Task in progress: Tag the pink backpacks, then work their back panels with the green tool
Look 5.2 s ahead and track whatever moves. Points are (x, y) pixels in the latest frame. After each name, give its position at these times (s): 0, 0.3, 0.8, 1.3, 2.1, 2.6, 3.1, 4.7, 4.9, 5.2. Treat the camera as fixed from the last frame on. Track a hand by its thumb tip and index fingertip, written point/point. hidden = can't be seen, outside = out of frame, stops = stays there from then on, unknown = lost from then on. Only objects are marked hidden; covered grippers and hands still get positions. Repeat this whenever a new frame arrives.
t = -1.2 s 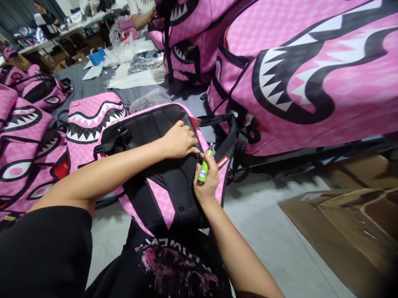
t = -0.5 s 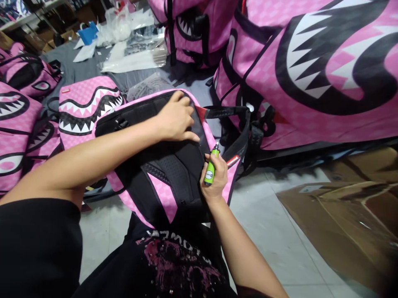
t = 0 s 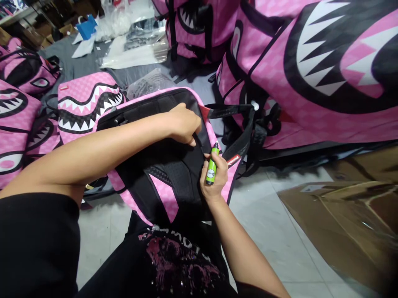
pink backpack with black back panel: (167, 157) (167, 156) (160, 154) (160, 153) (162, 152) (161, 153) (161, 153) (121, 179) (126, 233) (161, 213)
green pen-shaped tool: (212, 166) (219, 165) (237, 148) (234, 146) (236, 148) (229, 144) (225, 142) hidden hidden (208, 186)
left hand: (193, 144)/(190, 138) (194, 142)/(192, 133) (198, 150)/(198, 145) (199, 152)/(197, 138) (197, 141)/(190, 131) (199, 148)/(195, 144) (200, 148)/(194, 142) (201, 225)/(173, 206) (179, 252)/(157, 232) (157, 196)/(158, 189)
right hand: (206, 163)/(212, 154) (209, 163)/(219, 152) (221, 142)/(217, 146) (219, 142)/(217, 145) (223, 141)/(221, 145) (214, 140)/(214, 144) (212, 137)/(211, 141) (301, 221)/(272, 198) (218, 225)/(219, 209) (185, 182)/(189, 179)

